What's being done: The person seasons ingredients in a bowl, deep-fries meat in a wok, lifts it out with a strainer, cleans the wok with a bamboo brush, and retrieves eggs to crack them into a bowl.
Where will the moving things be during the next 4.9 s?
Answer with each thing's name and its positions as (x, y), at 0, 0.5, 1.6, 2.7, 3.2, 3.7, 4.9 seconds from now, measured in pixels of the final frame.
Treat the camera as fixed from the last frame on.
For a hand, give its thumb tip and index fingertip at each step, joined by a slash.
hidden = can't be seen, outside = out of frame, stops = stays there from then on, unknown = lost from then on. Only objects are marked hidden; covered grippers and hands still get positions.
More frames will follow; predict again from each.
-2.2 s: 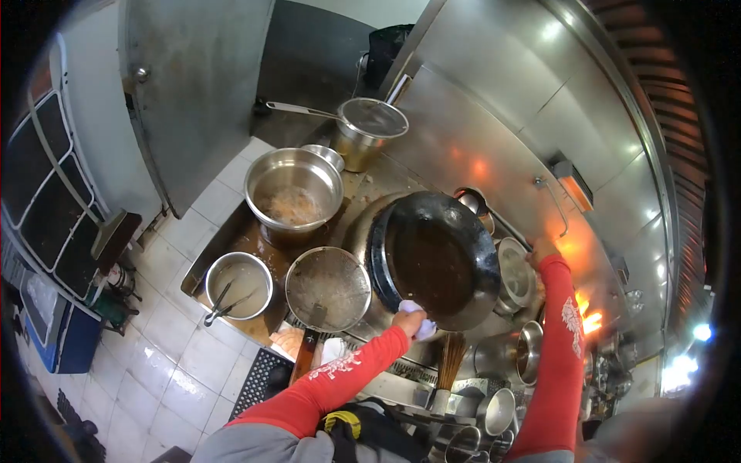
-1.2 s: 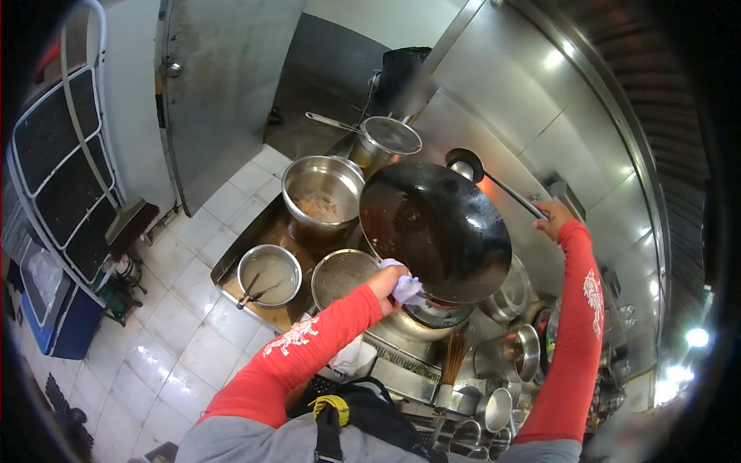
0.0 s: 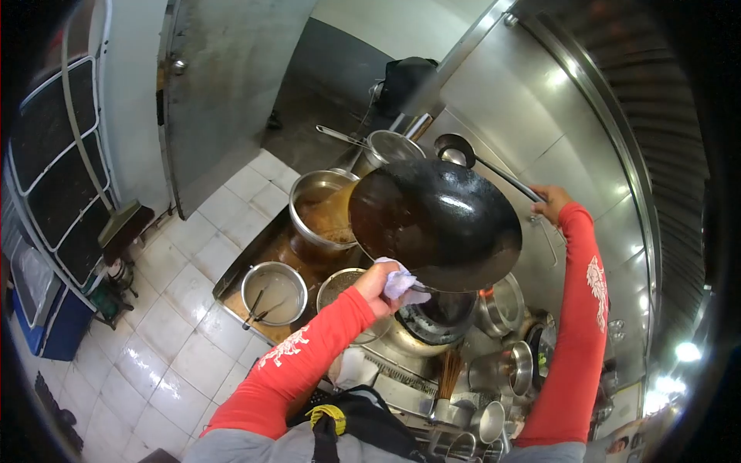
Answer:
large black wok: (435, 226) (439, 220) (456, 208) (463, 286) stops
long steel ladle with wooden handle: (505, 176) (508, 169) (506, 145) (540, 343) (541, 357) (530, 403) (506, 325)
purple cloth: (402, 284) (400, 279) (408, 289) (415, 325) (408, 390) (418, 400) (407, 396)
left hand: (404, 269)/(414, 269) (396, 260)/(406, 269) (394, 275)/(415, 285) (412, 311)/(415, 315) (413, 389)/(412, 380) (411, 395)/(406, 382) (440, 342)/(434, 338)
right hand: (537, 208)/(531, 185) (537, 194)/(531, 172) (535, 172)/(531, 162) (538, 337)/(537, 338) (550, 364)/(546, 360) (521, 413)/(516, 413) (494, 337)/(490, 323)

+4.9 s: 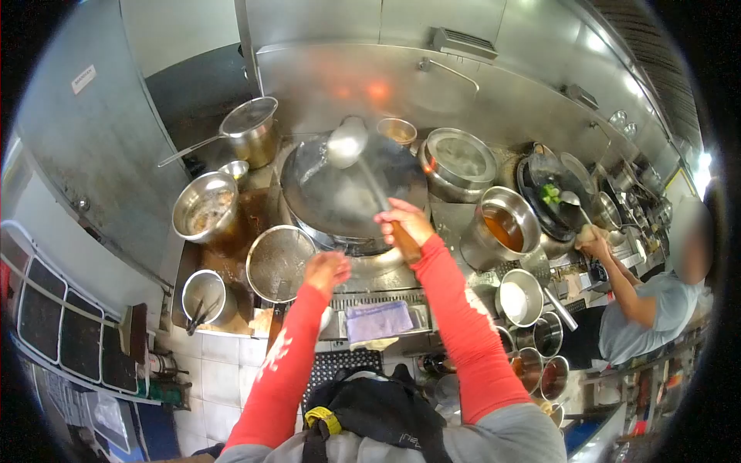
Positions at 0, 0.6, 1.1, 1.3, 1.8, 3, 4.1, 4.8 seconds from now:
long steel ladle with wooden handle: (375, 191) (482, 175) (463, 194) (446, 213) (468, 218) (198, 225) stops
white folded cloth: (325, 319) (325, 319) (325, 319) (325, 319) (314, 315) (278, 322) (264, 340) (242, 353)
bamboo wok brush: (433, 280) (433, 280) (433, 280) (433, 280) (433, 280) (433, 278) (331, 205) (335, 219)
left hand: (339, 253)/(336, 252) (275, 324)/(278, 323) (292, 319)/(294, 307) (301, 319)/(294, 302) (323, 334)/(300, 303) (275, 322)/(288, 306) (264, 341)/(267, 329) (245, 351)/(249, 335)
right hand: (384, 212)/(386, 199) (486, 173)/(484, 173) (490, 209)/(485, 209) (461, 237)/(457, 222) (459, 284)/(473, 256) (431, 320)/(448, 303) (367, 209)/(356, 194) (358, 230)/(352, 216)

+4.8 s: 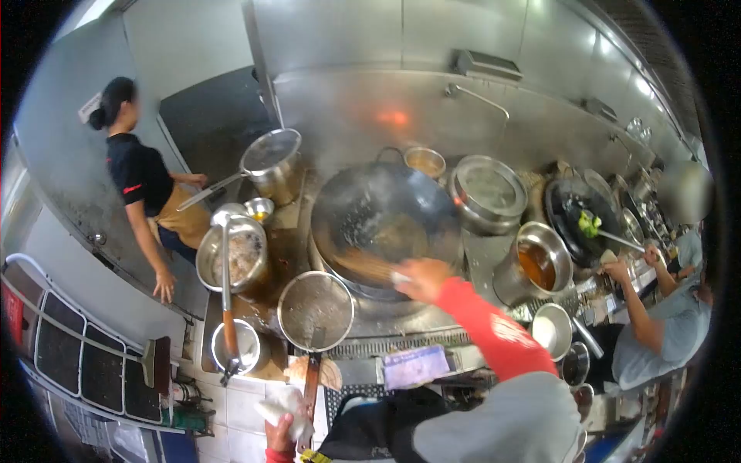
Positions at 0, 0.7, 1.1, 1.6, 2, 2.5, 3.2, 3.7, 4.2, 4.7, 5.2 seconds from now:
white folded cloth: (285, 412) (288, 413) (351, 307) (358, 285) (354, 283) (347, 280) (345, 280) (345, 279) (339, 275) (342, 276) (336, 272)
bamboo wok brush: (373, 270) (418, 263) (409, 264) (375, 205) (436, 259) (383, 205) (383, 198) (376, 236) (430, 245) (361, 260) (431, 237)
left hand: (289, 414)/(290, 394) (290, 411)/(293, 394) (344, 288)/(361, 296) (374, 286)/(373, 286) (369, 283)/(369, 283) (360, 283)/(360, 284) (359, 278)/(359, 280) (357, 278)/(358, 280) (354, 278)/(356, 280) (356, 277)/(356, 280) (350, 276)/(351, 277)
right hand: (401, 288)/(394, 273) (447, 264)/(442, 257) (434, 267)/(438, 266) (376, 234)/(386, 230) (452, 271)/(453, 267) (381, 231)/(383, 228) (372, 220)/(374, 217) (381, 258)/(383, 255) (448, 263)/(449, 263) (382, 285)/(382, 274) (442, 252)/(443, 249)

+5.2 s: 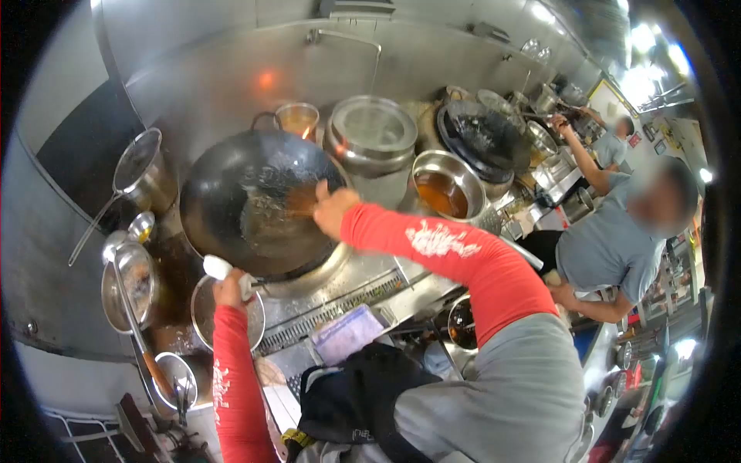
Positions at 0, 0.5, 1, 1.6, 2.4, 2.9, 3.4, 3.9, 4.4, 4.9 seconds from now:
large black wok: (264, 204) (264, 202) (254, 216) (251, 220) (269, 202) (275, 210) (264, 203) (263, 205) (270, 201) (270, 198)
white folded cloth: (223, 271) (222, 273) (191, 276) (187, 286) (217, 265) (229, 302) (245, 275) (257, 276) (256, 276) (245, 345)
bamboo wok brush: (307, 200) (339, 195) (377, 248) (395, 234) (352, 200) (357, 207) (313, 42) (295, 162) (294, 199) (418, 194)
left hand: (239, 269)/(241, 270) (234, 274)/(236, 273) (207, 280)/(209, 280) (207, 298)/(198, 297) (244, 290)/(210, 278) (259, 323)/(218, 302) (260, 273)/(255, 272) (274, 266)/(274, 268) (273, 269)/(270, 268) (254, 341)/(255, 331)
right hand: (326, 212)/(327, 208) (376, 244)/(378, 214) (400, 288)/(394, 279) (426, 270)/(421, 257) (383, 227)/(384, 217) (390, 230)/(390, 221) (313, 87)/(335, 67) (312, 187)/(312, 182) (321, 216)/(320, 208) (421, 241)/(430, 216)

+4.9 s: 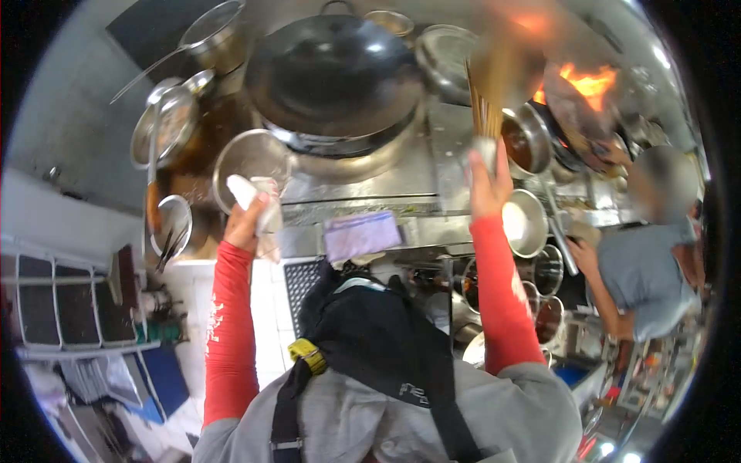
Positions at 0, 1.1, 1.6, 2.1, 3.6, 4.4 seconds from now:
long steel ladle with wooden handle: (153, 156) (153, 156) (153, 156) (155, 151) hidden (183, 153)
white folded cloth: (251, 199) (292, 233) stops
bamboo wok brush: (486, 116) (422, 186) stops
pale yellow rag: (357, 261) (357, 261) (357, 261) (358, 272) (363, 281) hidden

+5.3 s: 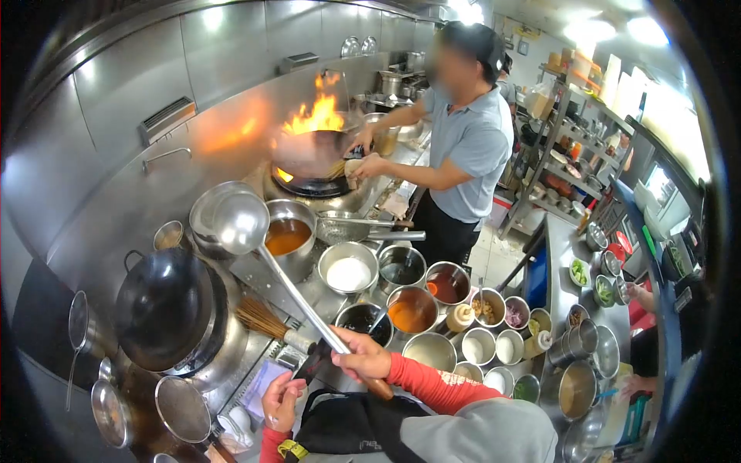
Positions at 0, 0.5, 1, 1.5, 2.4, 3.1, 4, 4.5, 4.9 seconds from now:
long steel ladle with wooden handle: (299, 299) (311, 277) (311, 247) (307, 256) (229, 324) (203, 337) (218, 344) (218, 344) (206, 342)
left hand: (293, 388)/(289, 375) (268, 400)/(264, 386) (255, 416)/(251, 402) (254, 416)/(250, 403) (238, 421)/(233, 408) (244, 435)/(243, 422) outside/(392, 460) (323, 441)/(325, 437) (294, 460)/(297, 456)
right hand: (336, 362)/(321, 329) (328, 335)/(320, 301) (320, 285)/(312, 265) (314, 270)/(311, 270) (225, 345)/(218, 333) (230, 379)/(213, 355) outside/(437, 461) (387, 457)/(387, 441) (236, 394)/(220, 373)

